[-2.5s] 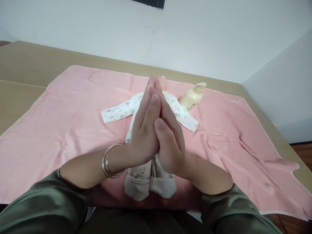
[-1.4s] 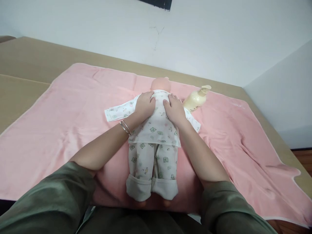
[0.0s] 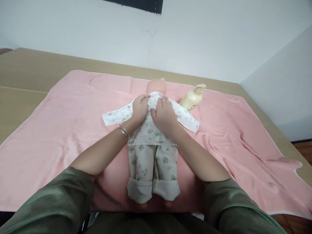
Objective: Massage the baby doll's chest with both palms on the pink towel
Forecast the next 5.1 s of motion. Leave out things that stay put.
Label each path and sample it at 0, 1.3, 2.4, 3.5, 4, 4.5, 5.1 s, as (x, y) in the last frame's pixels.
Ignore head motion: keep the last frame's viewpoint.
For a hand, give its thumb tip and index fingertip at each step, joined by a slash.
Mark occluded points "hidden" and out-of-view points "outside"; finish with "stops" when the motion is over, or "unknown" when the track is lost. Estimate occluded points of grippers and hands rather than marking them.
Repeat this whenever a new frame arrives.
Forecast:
left hand: (146, 97)/(152, 97) (154, 106)/(153, 102) (152, 99)/(150, 99) (153, 101)/(150, 98) (155, 108)/(156, 107) (156, 108)/(153, 100) (158, 108)/(156, 101)
right hand: (153, 107)/(158, 98) (158, 102)/(160, 98) (158, 103)/(157, 99) (159, 103)/(156, 104) (159, 104)/(161, 101) (159, 100)/(160, 100) (160, 101)/(161, 101)

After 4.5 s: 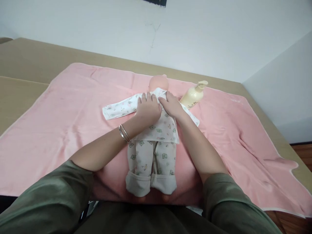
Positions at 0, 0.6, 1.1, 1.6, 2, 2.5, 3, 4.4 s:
left hand: (157, 103)/(154, 95) (159, 104)/(157, 97) (155, 101)/(154, 96) (153, 100)/(152, 100) (154, 100)/(152, 100) (154, 99)/(150, 99) (154, 99)/(152, 100) (151, 99)/(152, 102)
right hand: (160, 96)/(161, 96) (161, 97)/(162, 97) (162, 97)/(162, 100) (160, 102)/(162, 102) (160, 100)/(162, 100) (160, 99)/(162, 99) (160, 100)/(163, 98) (158, 102)/(160, 97)

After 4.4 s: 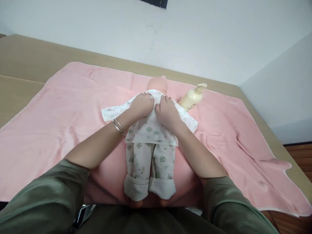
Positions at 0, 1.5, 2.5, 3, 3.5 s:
left hand: (150, 100)/(151, 103) (147, 83)/(150, 82) (157, 90)/(160, 87) (195, 62)/(196, 77) (186, 70)/(194, 83)
right hand: (157, 104)/(160, 98) (151, 103)/(152, 90) (166, 97)/(163, 84) (195, 79)/(203, 66) (192, 79)/(194, 74)

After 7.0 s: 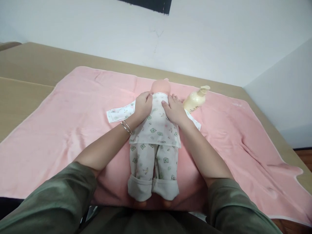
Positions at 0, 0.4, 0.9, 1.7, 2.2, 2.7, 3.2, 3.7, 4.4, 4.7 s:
left hand: (151, 93)/(156, 96) (140, 85)/(150, 90) (139, 85)/(150, 91) (153, 89)/(155, 92) (158, 102)/(156, 100) (155, 108)/(155, 106) (158, 103)/(154, 104) stops
right hand: (161, 102)/(167, 95) (153, 109)/(152, 98) (148, 116)/(146, 104) (153, 108)/(151, 98) (162, 101)/(166, 96) (164, 101)/(163, 99) (161, 101)/(164, 102) (162, 105)/(164, 101) (162, 101)/(166, 101) (163, 101)/(166, 102)

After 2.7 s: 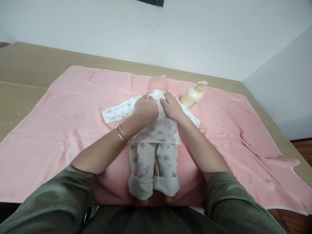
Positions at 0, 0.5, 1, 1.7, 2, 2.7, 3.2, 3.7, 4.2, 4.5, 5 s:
left hand: (153, 106)/(152, 104) (155, 101)/(151, 102) (153, 99)/(150, 98) (154, 98)/(150, 99) (155, 99)/(151, 100) (149, 97)/(150, 100) (152, 97)/(154, 99) unknown
right hand: (161, 98)/(161, 96) (159, 98)/(162, 100) (159, 102)/(161, 98) (159, 99)/(164, 99) (160, 99)/(163, 99) (159, 105)/(161, 101) (157, 104)/(161, 97) (158, 104)/(162, 104) (159, 99)/(162, 98) stops

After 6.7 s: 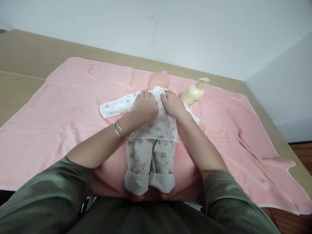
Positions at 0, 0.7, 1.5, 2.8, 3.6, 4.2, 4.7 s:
left hand: (155, 102)/(154, 98) (154, 102)/(153, 101) (151, 94)/(149, 96) (149, 88)/(152, 84) (145, 82)/(149, 76) (154, 82)/(160, 82) (177, 60)/(185, 63)
right hand: (162, 92)/(162, 93) (161, 96)/(163, 93) (157, 96)/(162, 95) (150, 101)/(151, 91) (148, 104)/(148, 89) (154, 128)/(145, 112) (189, 78)/(198, 64)

